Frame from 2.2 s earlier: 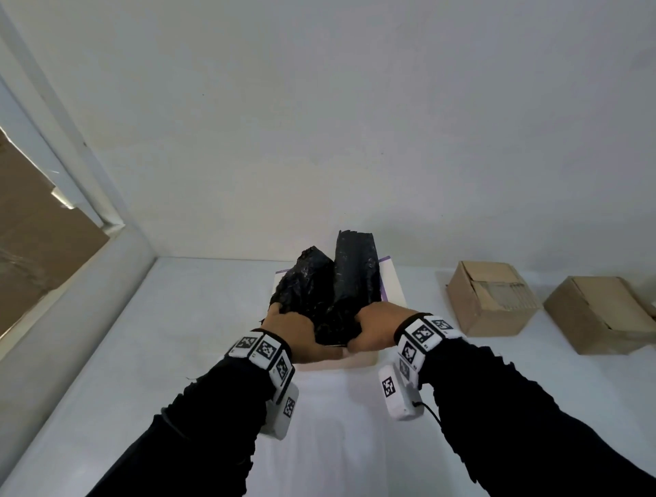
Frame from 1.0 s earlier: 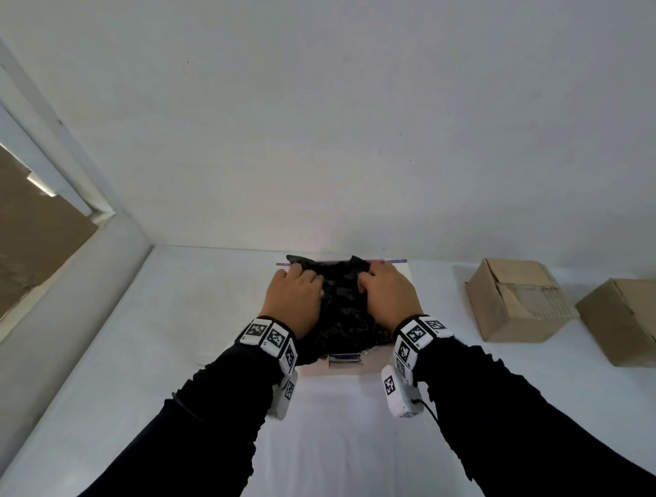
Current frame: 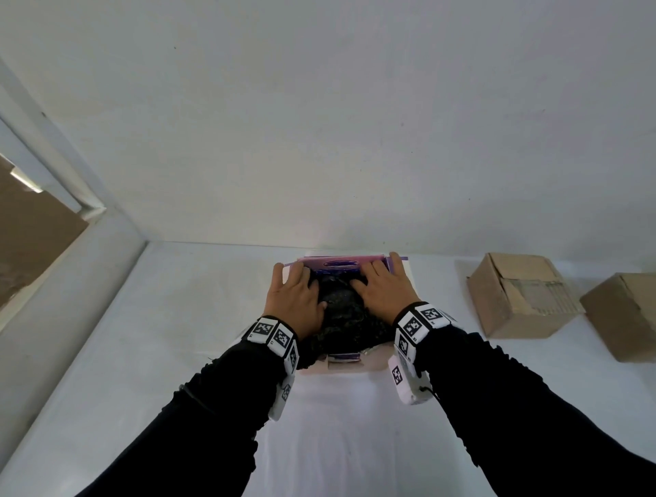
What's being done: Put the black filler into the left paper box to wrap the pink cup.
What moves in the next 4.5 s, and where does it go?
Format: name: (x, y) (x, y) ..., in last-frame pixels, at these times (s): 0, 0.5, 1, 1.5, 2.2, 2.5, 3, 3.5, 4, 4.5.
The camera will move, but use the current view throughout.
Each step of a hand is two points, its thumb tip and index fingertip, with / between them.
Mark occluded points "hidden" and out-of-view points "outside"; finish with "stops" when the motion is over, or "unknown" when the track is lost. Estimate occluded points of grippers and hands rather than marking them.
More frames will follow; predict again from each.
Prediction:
black filler sheet: (341, 310) (340, 318) (337, 316) (342, 311) (343, 306) (344, 314) (324, 315) (329, 326) (343, 320) (338, 322)
left hand: (325, 299)/(312, 278) (330, 295)/(319, 300) (303, 333)/(296, 330) (341, 381)/(330, 349) (297, 366)/(322, 362) (288, 342)/(306, 346) (301, 341)/(295, 334) (298, 342)/(303, 315) (314, 332)/(314, 325) (307, 325)/(310, 300)
right hand: (368, 285)/(364, 283) (347, 290)/(359, 296) (369, 329)/(370, 323) (374, 374)/(372, 354) (385, 375)/(370, 368) (360, 374)/(343, 357) (343, 311)/(325, 312) (333, 318)/(311, 303) (354, 287)/(327, 280) (343, 300)/(331, 288)

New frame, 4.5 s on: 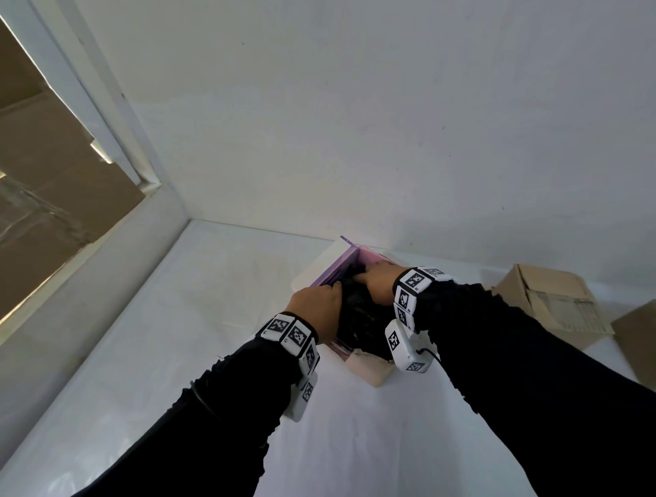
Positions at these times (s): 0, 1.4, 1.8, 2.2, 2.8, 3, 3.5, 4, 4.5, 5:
black filler sheet: (360, 310) (372, 315) (375, 314) (374, 312) (375, 315) (373, 322) (375, 319) (362, 324) (357, 320) (344, 317)
paper box with purple lining: (364, 313) (370, 328) (374, 323) (373, 323) (375, 325) (369, 334) (375, 332) (368, 328) stops
left hand: (331, 308)/(336, 286) (340, 332)/(340, 312) (373, 382)/(360, 364) (339, 376)/(343, 367) (334, 363)/(333, 363) (363, 379)/(351, 370) (356, 340)/(345, 305) (353, 339)/(342, 314) (346, 336)/(341, 304) (353, 375)/(329, 339)
right hand: (367, 291)/(356, 278) (376, 350)/(384, 330) (411, 354)/(404, 357) (405, 383)/(400, 373) (420, 375)/(407, 355) (418, 352)/(410, 341) (398, 339)/(403, 324) (369, 309)/(385, 284) (372, 302)/(382, 281) (364, 303)/(356, 286)

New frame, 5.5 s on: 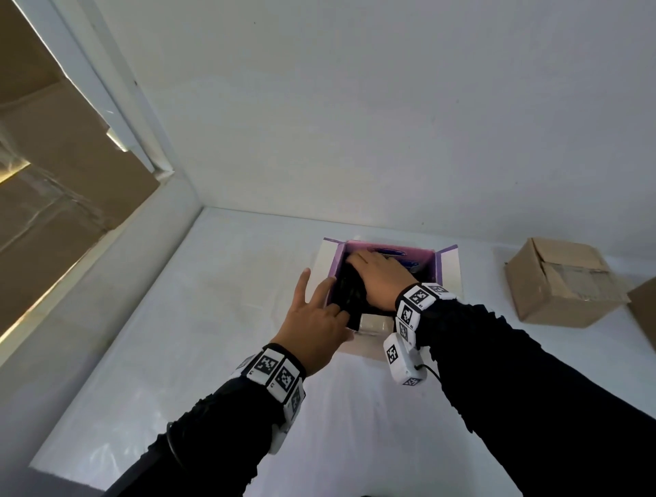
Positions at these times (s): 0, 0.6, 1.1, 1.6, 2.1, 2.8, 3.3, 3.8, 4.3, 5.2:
black filler sheet: (354, 290) (361, 295) (380, 287) (383, 288) (385, 288) (386, 285) (383, 284) (384, 294) stops
left hand: (345, 334)/(330, 332) (330, 333)/(330, 332) (341, 328)/(348, 328) (339, 340)/(359, 330) (353, 332)/(352, 329) (364, 328)/(353, 300) (376, 309)/(341, 265) (375, 306)/(347, 266) (378, 337)/(348, 271) (351, 297)/(340, 286)
right hand: (360, 286)/(347, 259) (363, 296)/(345, 285) (373, 337)/(390, 330) (406, 343)/(412, 325) (424, 337)/(422, 323) (415, 326)/(415, 297) (402, 304)/(414, 295) (410, 230)/(430, 237) (417, 232)/(434, 215) (452, 310)/(452, 304)

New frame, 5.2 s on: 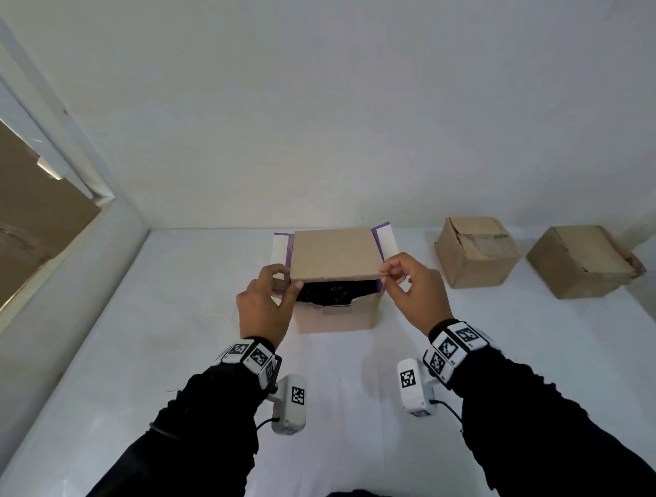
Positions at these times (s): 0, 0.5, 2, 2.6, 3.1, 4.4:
left hand: (299, 282)/(289, 274) (295, 284)/(294, 273) (275, 253)/(284, 246) (293, 271)/(294, 248) (303, 259)/(300, 264) (317, 307)/(313, 302)
right hand: (386, 279)/(384, 274) (384, 278)/(382, 270) (367, 257)/(374, 238) (365, 213)/(358, 215) (392, 251)/(385, 247) (347, 306)/(347, 307)

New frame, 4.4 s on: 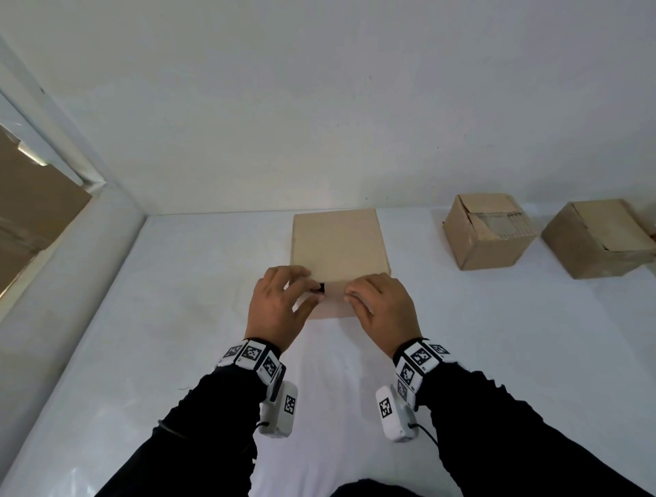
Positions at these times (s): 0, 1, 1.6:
paper box with purple lining: (338, 263) (337, 261) (356, 232)
left hand: (320, 294)/(316, 290) (324, 290)/(314, 276) (337, 252)/(336, 242)
right hand: (352, 293)/(352, 294) (348, 288)/(359, 274) (370, 251)/(378, 240)

